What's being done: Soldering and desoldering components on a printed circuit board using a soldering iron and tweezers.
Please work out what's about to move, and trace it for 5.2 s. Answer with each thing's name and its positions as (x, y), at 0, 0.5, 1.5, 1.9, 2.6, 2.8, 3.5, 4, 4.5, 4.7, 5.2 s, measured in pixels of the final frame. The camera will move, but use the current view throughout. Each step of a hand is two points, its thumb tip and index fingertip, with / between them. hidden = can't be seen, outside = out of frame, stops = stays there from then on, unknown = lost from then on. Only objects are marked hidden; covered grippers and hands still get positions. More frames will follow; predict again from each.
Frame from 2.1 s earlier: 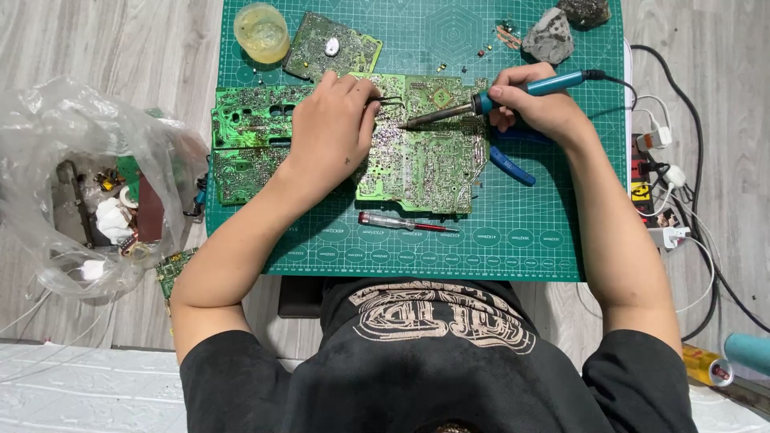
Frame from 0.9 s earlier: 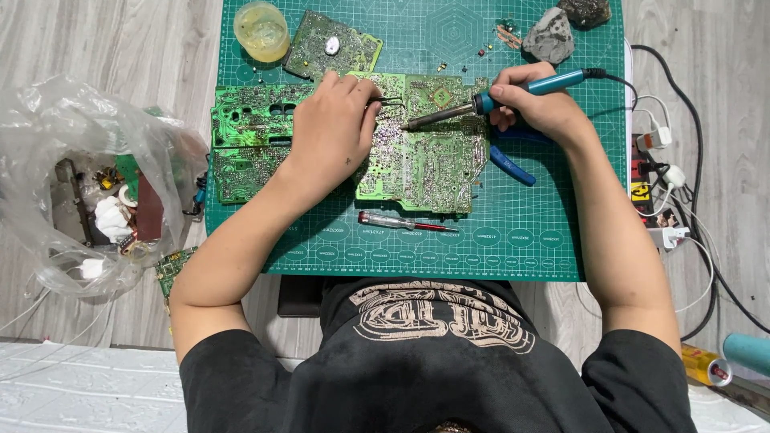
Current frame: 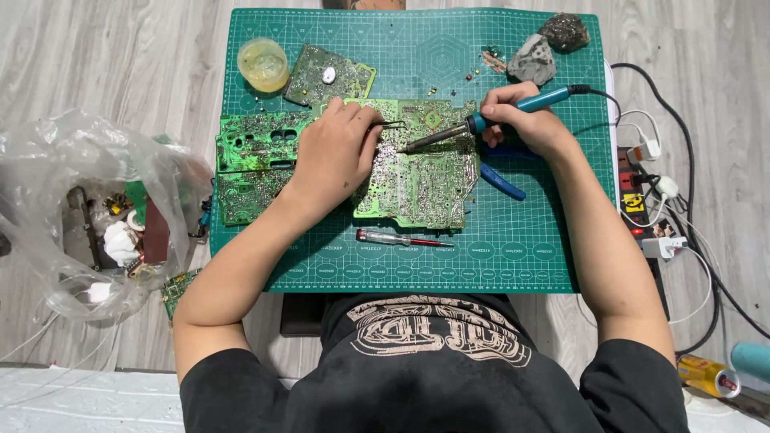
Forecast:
teal-handled soldering iron: (487, 119) (487, 121) (506, 109) (511, 112) (527, 102) stops
left hand: (378, 126)/(377, 125) (374, 111)/(375, 113) (366, 103)/(378, 105) (373, 105)/(377, 106) (370, 109)/(372, 106) (376, 114)/(376, 112) (376, 120)/(376, 117) (381, 120)/(379, 118) (385, 126)/(381, 126) stops
right hand: (479, 110)/(487, 127) (484, 109)/(490, 128) (505, 86)/(504, 113) (509, 84)/(511, 117) (527, 85)/(534, 101) (524, 84)/(531, 104) (522, 88)/(523, 104) (525, 89)/(516, 102) (524, 83)/(518, 95) stops

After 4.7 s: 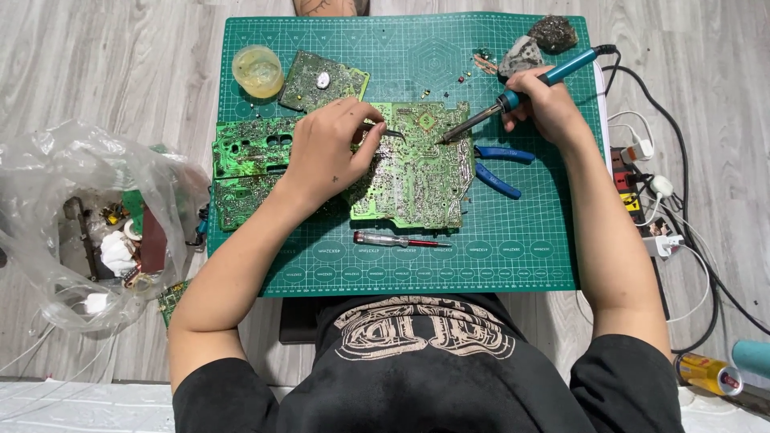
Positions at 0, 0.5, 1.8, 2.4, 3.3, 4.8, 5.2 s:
teal-handled soldering iron: (516, 96) (517, 96) (526, 93) (532, 88) stops
right hand: (514, 82)/(507, 92) (514, 82)/(508, 91) (521, 73)/(531, 83) (526, 61)/(529, 79) (523, 58)/(532, 77) stops

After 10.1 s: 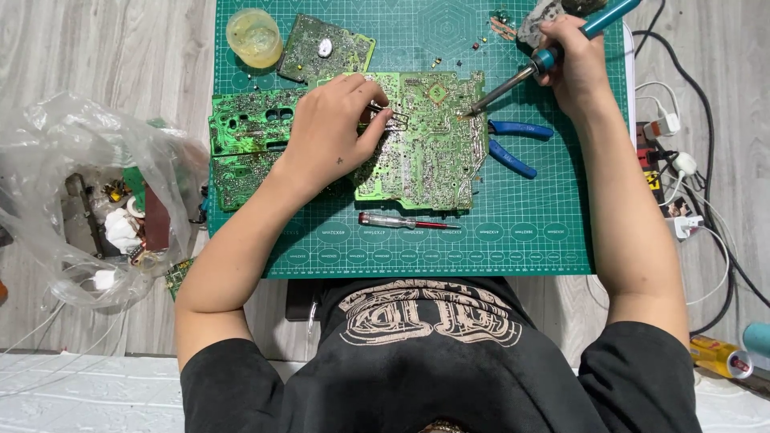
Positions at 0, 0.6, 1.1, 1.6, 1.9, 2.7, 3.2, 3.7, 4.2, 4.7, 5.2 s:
teal-handled soldering iron: (551, 55) (551, 56) (550, 56) (550, 55) (550, 55) (567, 42) (480, 41) (428, 82) (429, 85) (410, 69) (418, 74)
curved metal tweezers: (384, 112) (384, 113) (386, 113) (385, 112) (386, 113) (382, 120) (401, 123) (421, 94) stops
left hand: (382, 109)/(377, 105) (383, 110)/(378, 107) (382, 110)/(377, 107) (382, 110)/(377, 107) (383, 111)/(378, 108) (381, 113)/(375, 109) (424, 144)/(428, 105) (440, 118)/(453, 90) (456, 102)/(480, 81) (414, 93)/(441, 80) (422, 100)/(446, 77)
right hand: (548, 23)/(550, 41) (548, 24)/(553, 40) (548, 24)/(550, 42) (547, 24)/(551, 42) (546, 25)/(551, 41) (579, 6)/(567, 32) (525, 47)/(509, 51) (465, 96)/(470, 96) (471, 107)/(465, 112) (743, 170)/outside (690, 165)/(691, 133)

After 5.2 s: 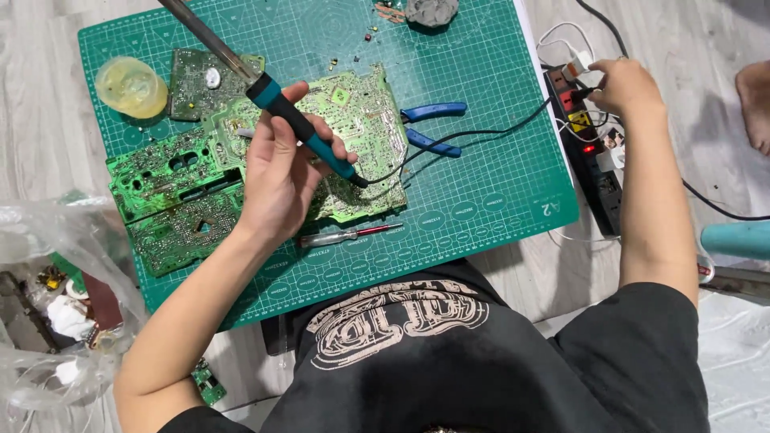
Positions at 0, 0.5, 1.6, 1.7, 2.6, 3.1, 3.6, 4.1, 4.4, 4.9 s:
teal-handled soldering iron: (267, 94) (285, 99) (310, 94) (312, 90) outside outside outside outside (90, 16) (51, 34)
left hand: (278, 122)/(304, 87) (296, 125)/(319, 92) (316, 124)/(347, 90) (315, 121)/(349, 87) (251, 15)/outside (252, 3)/outside (161, 27)/outside (142, 48)/outside (127, 67)/outside (80, 86)/(140, 29)
right hand: (598, 98)/(591, 68) (601, 128)/(589, 98) (618, 144)/(605, 126) (623, 145)/(607, 128) (694, 13)/outside outside outside (706, 9)/outside (687, 21)/(684, 14) (710, 47)/(675, 65)

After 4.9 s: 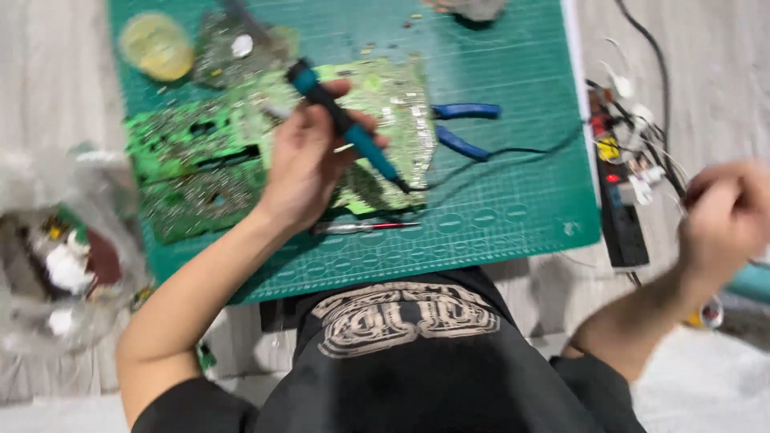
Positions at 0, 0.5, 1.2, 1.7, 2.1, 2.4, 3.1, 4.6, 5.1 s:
teal-handled soldering iron: (306, 82) (325, 141) (417, 192) (497, 154) (518, 153) (521, 150) (512, 145) (494, 140) (493, 138)
curved metal tweezers: (387, 166) (387, 166) (387, 166) (387, 166) (355, 204) (349, 201) (343, 199) (344, 199) (341, 193)
left hand: (314, 114)/(347, 89) (330, 164)/(364, 134) (405, 219)/(425, 199) (323, 156)/(329, 156) (359, 204)/(361, 198) (333, 192)/(335, 186) (332, 190)/(334, 184) (339, 192)/(338, 182) (326, 182)/(343, 173)
right hand: (725, 183)/(698, 191) (367, 260)/(380, 236) (421, 243)/(437, 193) (510, 134)/(506, 147) (527, 125)/(526, 141) (534, 123)/(530, 140) (525, 120)/(523, 135) (503, 112)/(500, 125) (502, 111)/(499, 126)

